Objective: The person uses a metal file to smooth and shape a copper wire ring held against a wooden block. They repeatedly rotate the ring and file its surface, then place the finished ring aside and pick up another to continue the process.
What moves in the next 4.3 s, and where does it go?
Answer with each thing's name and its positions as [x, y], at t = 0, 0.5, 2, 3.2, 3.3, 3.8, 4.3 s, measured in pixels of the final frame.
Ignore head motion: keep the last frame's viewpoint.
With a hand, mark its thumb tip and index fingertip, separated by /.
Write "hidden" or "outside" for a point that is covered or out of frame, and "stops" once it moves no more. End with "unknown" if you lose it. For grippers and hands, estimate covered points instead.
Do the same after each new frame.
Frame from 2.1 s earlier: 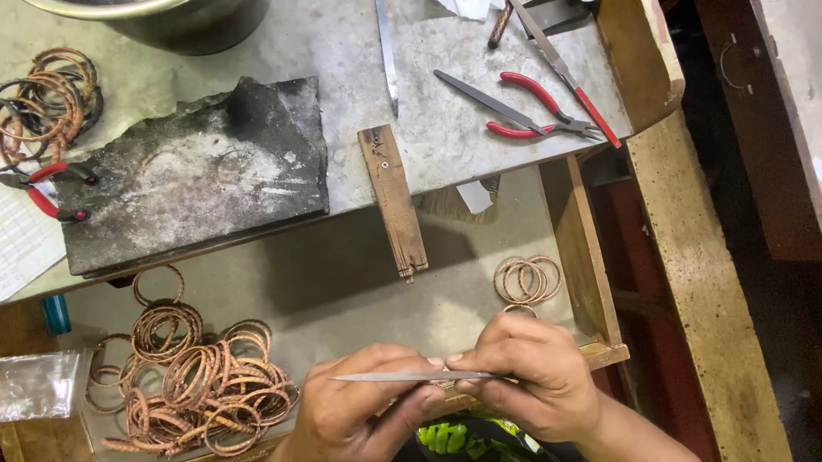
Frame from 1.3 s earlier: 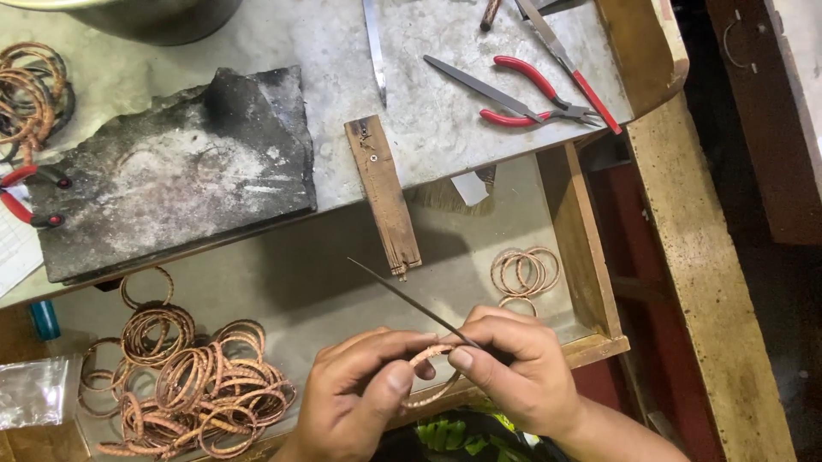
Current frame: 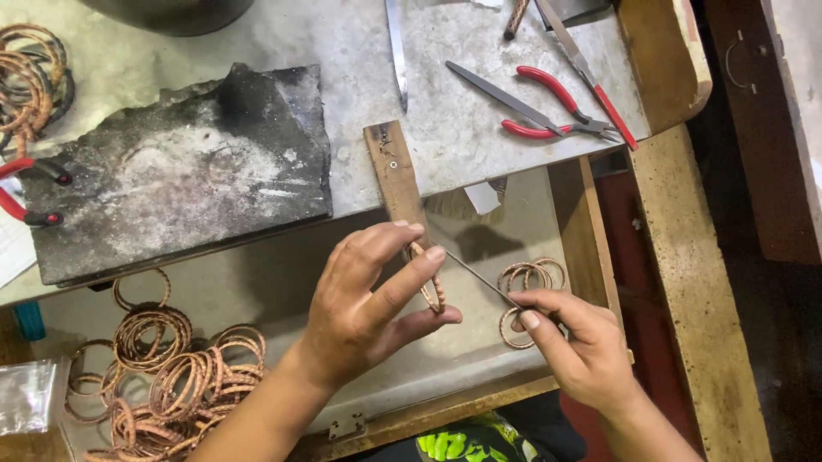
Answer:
thin metal needle file: [473, 272] [463, 292] [474, 277] [458, 266] [456, 265] [456, 273] [455, 282]
left hand: [459, 316]/[436, 256] [452, 313]/[430, 253] [455, 311]/[428, 238] [444, 303]/[426, 246] [445, 307]/[425, 247] [444, 307]/[425, 248] [455, 301]/[430, 242]
right hand: [528, 317]/[515, 298] [535, 309]/[520, 294] [540, 274]/[519, 259] [462, 262]/[448, 260] [485, 265]/[465, 264] [470, 262]/[453, 257] [505, 276]/[484, 268]

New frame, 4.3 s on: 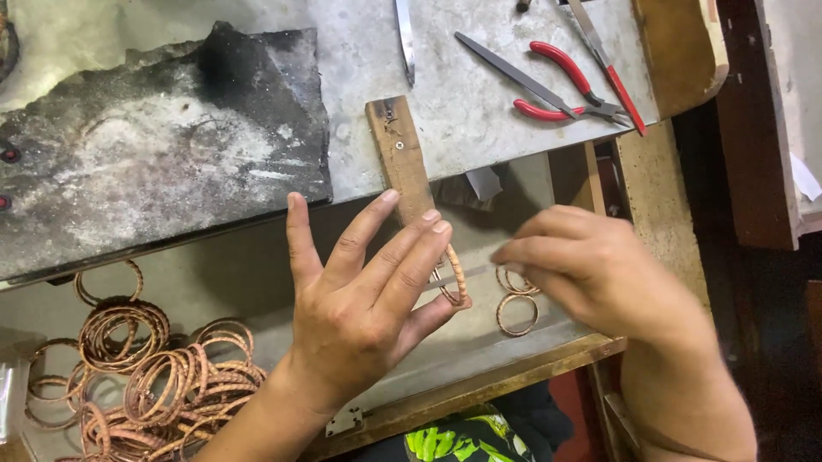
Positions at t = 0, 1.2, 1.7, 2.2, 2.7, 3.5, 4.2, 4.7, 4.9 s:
thin metal needle file: [465, 273] [459, 255] [455, 251] [458, 269] [457, 255] [486, 271] [484, 270] [472, 251] [467, 244]
left hand: [472, 295]/[446, 232] [466, 303]/[439, 231] [466, 304]/[433, 226] [468, 306]/[436, 223] [459, 309]/[455, 249] [464, 281]/[460, 270] [468, 280]/[462, 273] [466, 281]/[456, 255] [467, 285]/[457, 267]
right hand: [517, 267]/[495, 259] [486, 258]/[466, 248] [483, 251]/[465, 244] [517, 257]/[499, 249] [480, 256]/[464, 250] [546, 272]/[526, 259] [527, 275]/[509, 265] [478, 249]/[463, 246] [496, 261]/[478, 247]

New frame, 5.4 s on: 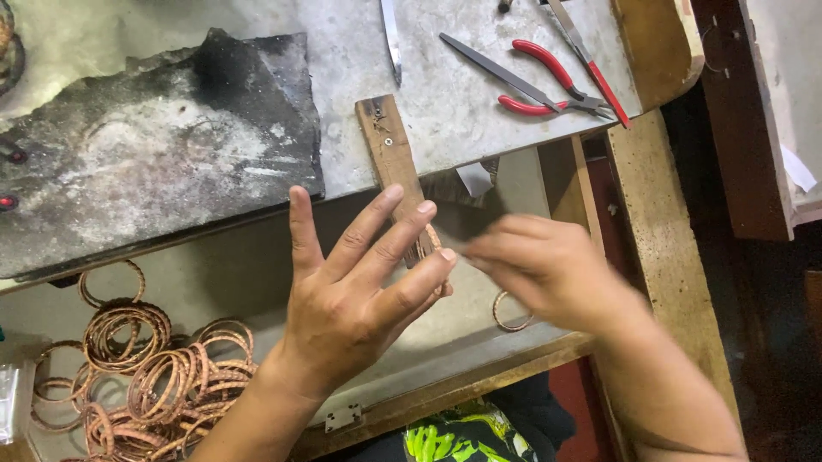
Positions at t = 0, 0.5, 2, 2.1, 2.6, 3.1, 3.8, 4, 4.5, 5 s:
thin metal needle file: [452, 245] hidden [474, 274] [472, 272] [462, 262] [464, 266] [466, 271] [467, 273] [367, 218] [467, 253]
twisted copper wire ring: [434, 250] [440, 254] [444, 268] [446, 268] [442, 267] [442, 267] [442, 264] [444, 267] [443, 264] [436, 261]
left hand: [455, 281]/[446, 261] [449, 276]/[449, 268] [462, 280]/[459, 250] [460, 279]/[459, 245] [461, 281]/[455, 241] [462, 283]/[452, 240] [462, 288]/[453, 231] [463, 284]/[454, 237] [463, 285]/[451, 231] [457, 274]/[445, 231]
right hand: [478, 263]/[460, 250] [470, 242]/[454, 233] [521, 282]/[508, 270] [484, 258]/[465, 247] [487, 278]/[468, 261] [476, 253]/[463, 240] [464, 240]/[459, 235] [501, 282]/[485, 270] [468, 235]/[453, 242] [502, 260]/[479, 253]

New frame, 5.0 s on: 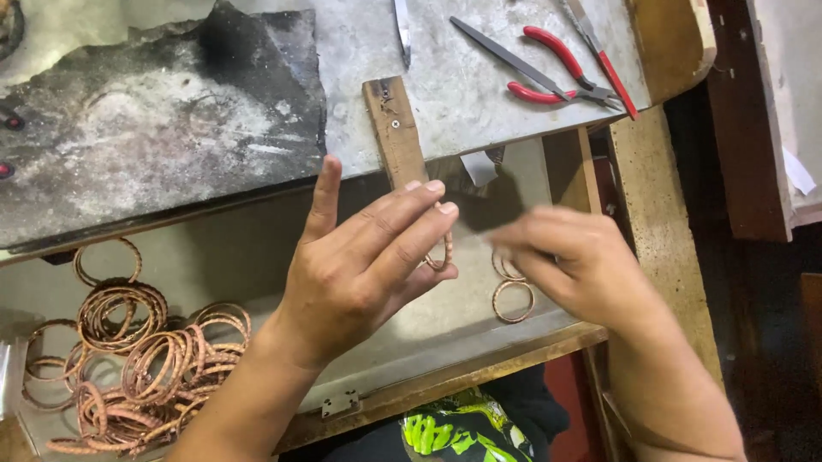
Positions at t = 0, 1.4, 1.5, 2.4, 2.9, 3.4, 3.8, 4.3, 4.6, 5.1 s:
thin metal needle file: [470, 240] [471, 259] [472, 241] [466, 257] [463, 258] [460, 258] [462, 226] [472, 235] [479, 240] [474, 246]
left hand: [461, 258]/[451, 213] [474, 285]/[451, 209] [475, 286]/[455, 209] [471, 288]/[450, 207] [470, 284]/[449, 203] [465, 283]/[437, 199] [467, 282]/[450, 212] [469, 265]/[460, 233] [470, 263]/[457, 228] [466, 277]/[453, 222]
right hand: [506, 247]/[482, 240] [505, 268]/[488, 257] [497, 252]/[484, 247] [487, 270]/[474, 258] [458, 219]/[456, 220] [501, 268]/[486, 259] [493, 231]/[480, 219] [475, 244]/[466, 239] [510, 255]/[492, 238] [469, 225]/[465, 235]

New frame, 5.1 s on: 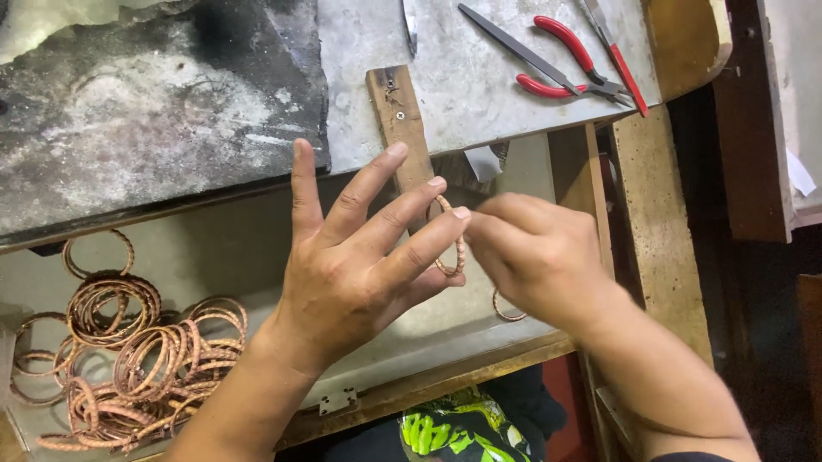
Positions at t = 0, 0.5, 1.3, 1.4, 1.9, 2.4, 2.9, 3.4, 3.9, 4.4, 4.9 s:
thin metal needle file: [479, 242] [473, 248] [473, 256] [473, 257] [472, 262] [481, 256] [475, 227] [475, 240] [475, 252] [485, 236] [483, 245]
left hand: [473, 275]/[461, 218] [473, 278]/[457, 215] [472, 280]/[451, 196] [473, 280]/[451, 195] [461, 248]/[466, 226] [473, 283]/[459, 216] [476, 281]/[460, 204] [473, 282]/[452, 202] [472, 283]/[466, 242] [467, 260]/[474, 243] [457, 264]/[465, 230]
right hand: [474, 221]/[471, 230] [512, 253]/[491, 241] [456, 205]/[454, 203] [468, 231]/[460, 214] [534, 270]/[516, 260] [555, 268]/[532, 247] [503, 242]/[481, 225] [475, 213]/[456, 212] [535, 261]/[514, 246] [516, 246]/[499, 229] [479, 230]/[469, 234]

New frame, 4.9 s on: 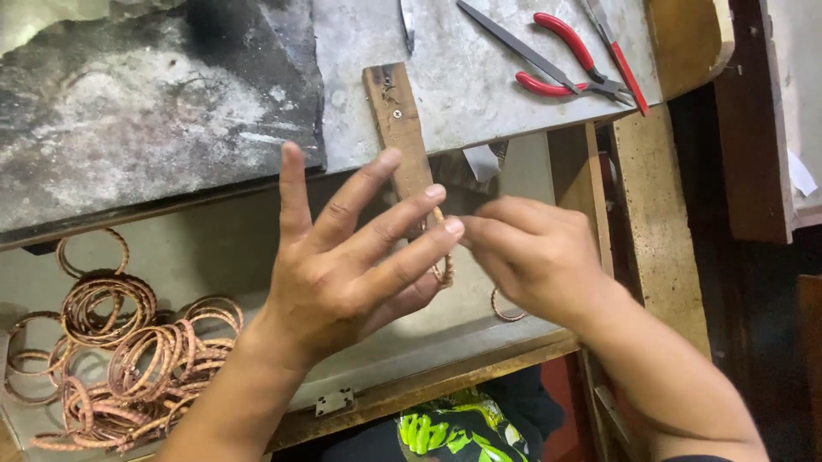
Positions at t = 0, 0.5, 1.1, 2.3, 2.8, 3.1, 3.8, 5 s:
thin metal needle file: [477, 243] [475, 251] [467, 234] [462, 225] [456, 227] [484, 253] hidden [460, 256]
left hand: [449, 263]/[458, 229] [461, 258]/[464, 227] [463, 264]/[463, 215] [466, 285]/[448, 201] [470, 294]/[462, 246] [460, 270]/[471, 248] [458, 269]/[464, 229] [466, 287]/[447, 197]
right hand: [472, 227]/[463, 232] [532, 256]/[507, 246] [486, 249]/[467, 234] [488, 233]/[469, 217] [509, 237]/[493, 222] [544, 260]/[522, 245] [469, 238]/[469, 245] [525, 266]/[508, 252]

